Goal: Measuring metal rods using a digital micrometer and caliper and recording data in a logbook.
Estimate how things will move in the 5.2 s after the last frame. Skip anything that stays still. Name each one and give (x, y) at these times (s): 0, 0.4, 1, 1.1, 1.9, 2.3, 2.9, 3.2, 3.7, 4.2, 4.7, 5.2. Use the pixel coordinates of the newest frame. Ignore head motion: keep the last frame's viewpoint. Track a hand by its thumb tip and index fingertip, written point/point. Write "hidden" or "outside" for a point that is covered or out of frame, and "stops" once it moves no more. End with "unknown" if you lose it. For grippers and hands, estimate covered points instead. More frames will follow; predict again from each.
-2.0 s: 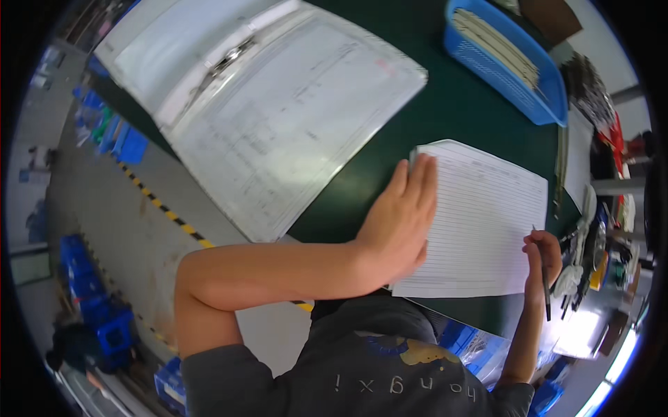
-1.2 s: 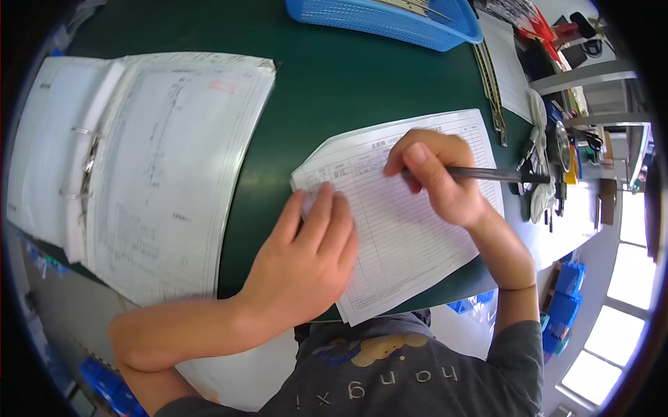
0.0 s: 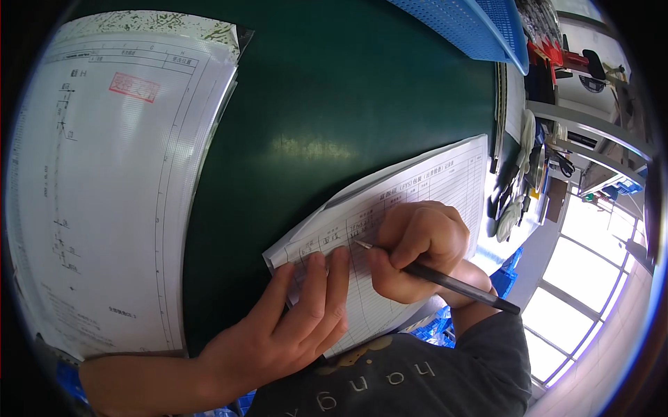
black pen: (438, 277) (436, 278) (438, 281) (438, 282) (437, 286) (437, 285) (440, 283) (442, 282) (444, 283) (445, 284) (466, 263) (477, 236)
left hand: (328, 310)/(317, 293) (324, 310)/(316, 294) (324, 309)/(318, 294) (323, 309)/(318, 294) (323, 310)/(320, 295) (324, 309)/(321, 295) (323, 310)/(319, 296) (323, 310)/(319, 297) (320, 311)/(316, 297) (322, 312)/(316, 297) (328, 317)/(319, 293) (335, 207)/(330, 187)
right hand: (369, 253)/(403, 256) (372, 245)/(399, 249) (367, 251)/(404, 259) (366, 250)/(403, 259) (367, 251)/(404, 259) (369, 248)/(405, 258) (372, 247)/(409, 259) (372, 248)/(409, 260) (377, 246)/(412, 259) (379, 242)/(416, 257) (394, 232)/(431, 242) (446, 200)/(435, 203)

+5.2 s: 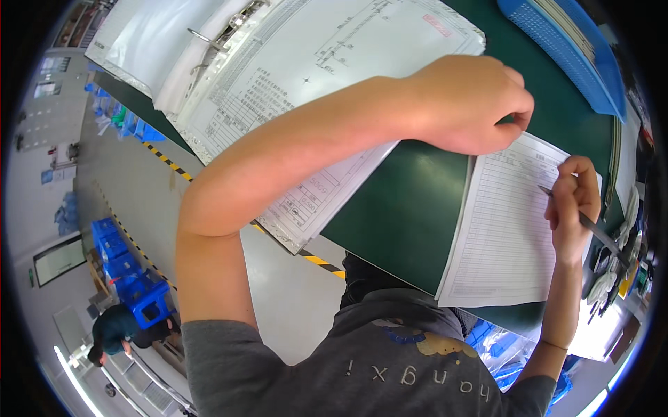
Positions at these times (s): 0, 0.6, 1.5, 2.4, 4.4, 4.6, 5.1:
black pen: (584, 220) (570, 235) (566, 233) (595, 213) hidden (626, 290) (576, 213)
left hand: (508, 134)/(506, 125) (473, 164)/(492, 157) (469, 165)/(494, 152) (476, 162)/(494, 152) (483, 133)/(500, 132) (474, 131)/(494, 129) (472, 144)/(492, 131)
right hand: (568, 176)/(561, 183) (525, 196)/(546, 206) (524, 195)/(548, 209) (555, 181)/(575, 194) unknown

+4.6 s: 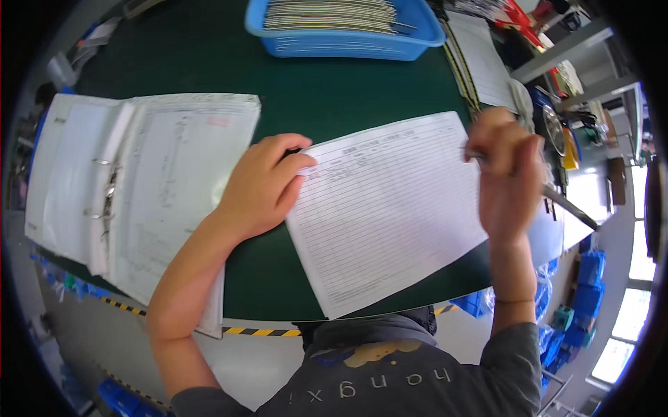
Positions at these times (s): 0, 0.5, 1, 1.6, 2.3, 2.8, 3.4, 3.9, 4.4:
black pen: (538, 188) (440, 167) (439, 173) (437, 195) (423, 184) (427, 191) (429, 192) (430, 192) (488, 150)
left hand: (296, 179)/(310, 165) (298, 191)/(307, 169) (306, 197)/(312, 173) (305, 204)/(314, 176) (302, 199)/(314, 177) unknown
right hand: (550, 144)/(493, 150) (381, 164)/(386, 168) (384, 162)/(390, 157) (381, 189)/(402, 184) stops

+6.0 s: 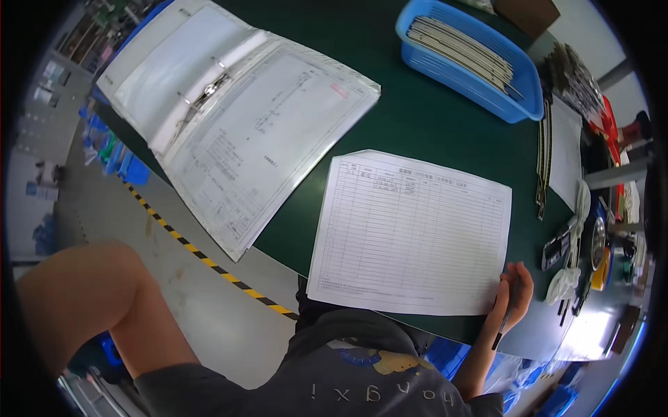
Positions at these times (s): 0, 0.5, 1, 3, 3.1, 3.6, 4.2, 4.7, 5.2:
black pen: (505, 316) (501, 316) (501, 314) (451, 294) (451, 294) (453, 300) (443, 295) stops
right hand: (504, 282)/(521, 264) (499, 283)/(516, 266) (499, 283)/(516, 266) (478, 326)/(479, 329) (477, 326)/(478, 330) (479, 322)/(479, 332) (450, 310)/(464, 326) stops

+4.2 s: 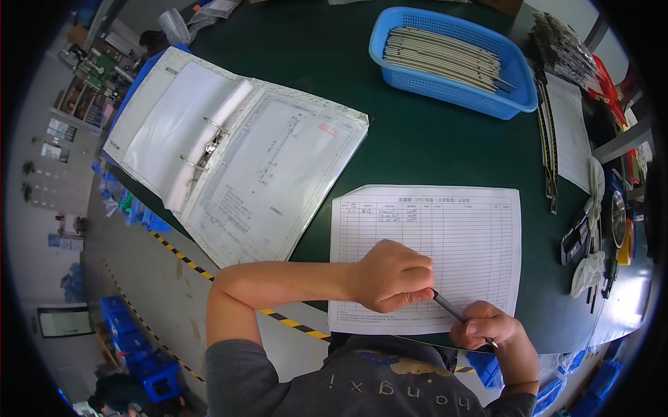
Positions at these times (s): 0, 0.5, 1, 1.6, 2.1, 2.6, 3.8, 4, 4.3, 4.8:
black pen: (457, 314) (460, 310) (456, 311) (457, 318) (548, 279) (497, 255) (490, 248) stops
left hand: (430, 297)/(418, 289) (434, 280)/(418, 286) (435, 297)/(430, 289) (430, 307)/(439, 293) (417, 295)/(439, 273) (418, 279)/(431, 265) (420, 268)/(427, 264) stops
right hand: (466, 327)/(484, 340) (466, 321)/(482, 339) (468, 326)/(482, 342) (472, 346)/(480, 348) (524, 296)/(510, 293) (450, 239)/(465, 235) (453, 238)/(473, 237) stops

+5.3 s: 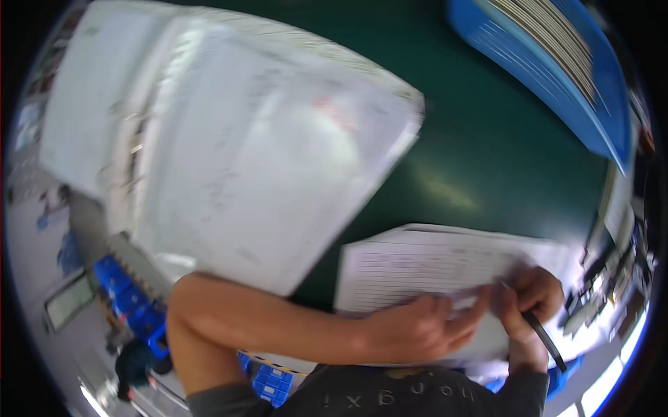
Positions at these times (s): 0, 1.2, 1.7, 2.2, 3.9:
black pen: (539, 329) (522, 324) (522, 328) hidden (524, 323)
left hand: (446, 325)/(456, 307) (436, 310)/(445, 306) (433, 316)/(444, 304) (429, 316)/(444, 303) (434, 311)/(441, 304)
right hand: (503, 289)/(520, 302) (489, 286)/(510, 303) (490, 285)/(510, 303) unknown

